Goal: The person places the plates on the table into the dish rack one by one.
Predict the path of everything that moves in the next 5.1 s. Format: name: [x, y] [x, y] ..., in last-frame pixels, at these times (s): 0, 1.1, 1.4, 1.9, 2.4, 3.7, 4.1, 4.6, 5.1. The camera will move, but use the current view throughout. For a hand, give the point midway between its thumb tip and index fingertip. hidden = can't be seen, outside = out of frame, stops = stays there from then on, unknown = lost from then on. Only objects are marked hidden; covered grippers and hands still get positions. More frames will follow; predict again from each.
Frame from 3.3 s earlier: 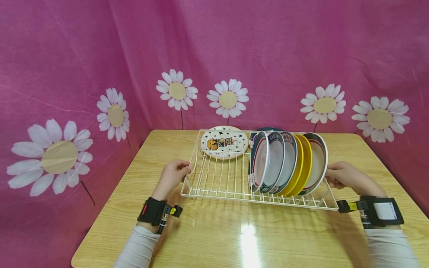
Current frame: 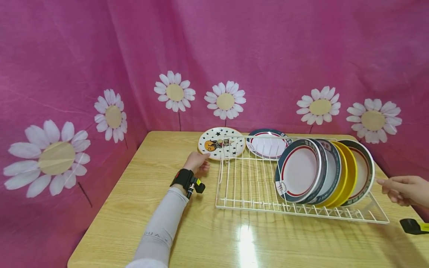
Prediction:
white plate with stars and cartoon cat: [222, 144] [220, 144] [216, 145] [205, 149] [198, 152] [209, 124] [233, 125] [255, 128] [256, 130]
left hand: [213, 156] [208, 154] [203, 154] [190, 157] [183, 160] [190, 137] [208, 136] [223, 138] [226, 140]

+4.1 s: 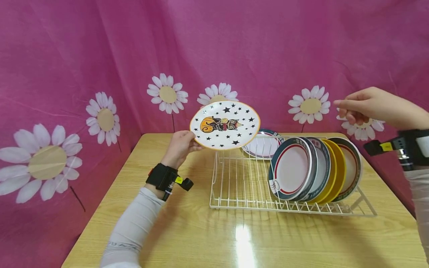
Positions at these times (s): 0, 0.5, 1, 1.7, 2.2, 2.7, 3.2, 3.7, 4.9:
white plate with stars and cartoon cat: [225, 125] [246, 128] [248, 130] [251, 129] [267, 126] [277, 129] [282, 141] [286, 154] [283, 152]
left hand: [201, 137] [216, 138] [219, 140] [225, 147] [214, 149] [214, 171] [215, 176] [217, 180] [216, 176]
right hand: [336, 113] [290, 115] [281, 122] [277, 114] [290, 110] [298, 111] [299, 119] [299, 132] [298, 131]

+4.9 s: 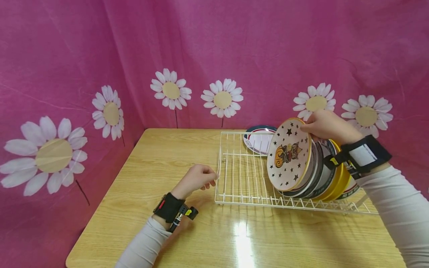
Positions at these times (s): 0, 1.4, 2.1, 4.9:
white plate with stars and cartoon cat: [290, 154] [281, 166] stops
right hand: [305, 133] [294, 146] [308, 140] unknown

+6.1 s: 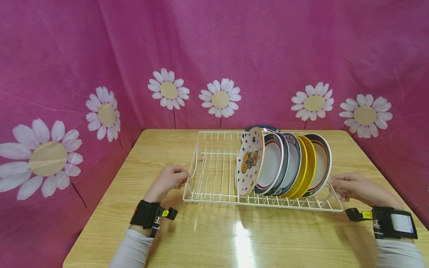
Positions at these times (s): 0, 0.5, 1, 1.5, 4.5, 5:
white wire dish rack: [259, 174] [249, 173] [241, 172] [233, 171] stops
left hand: [193, 174] [185, 173] [177, 171] [172, 172] stops
right hand: [329, 185] [318, 183] [309, 182] [302, 181] unknown

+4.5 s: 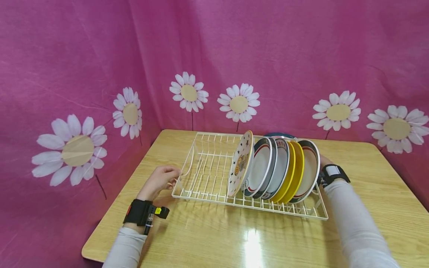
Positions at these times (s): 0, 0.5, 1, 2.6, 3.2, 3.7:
white plate with blue and red rim: hidden hidden [302, 142] hidden [350, 109] [306, 97]

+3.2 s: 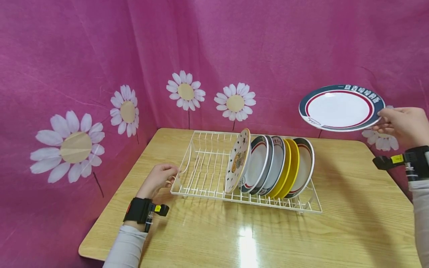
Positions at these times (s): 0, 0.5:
white plate with blue and red rim: [342, 108] [301, 96]
right hand: [373, 113] [338, 89]

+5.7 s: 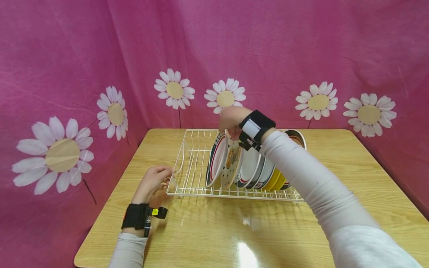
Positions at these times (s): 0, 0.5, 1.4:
right hand: [227, 132] [260, 113] [327, 118]

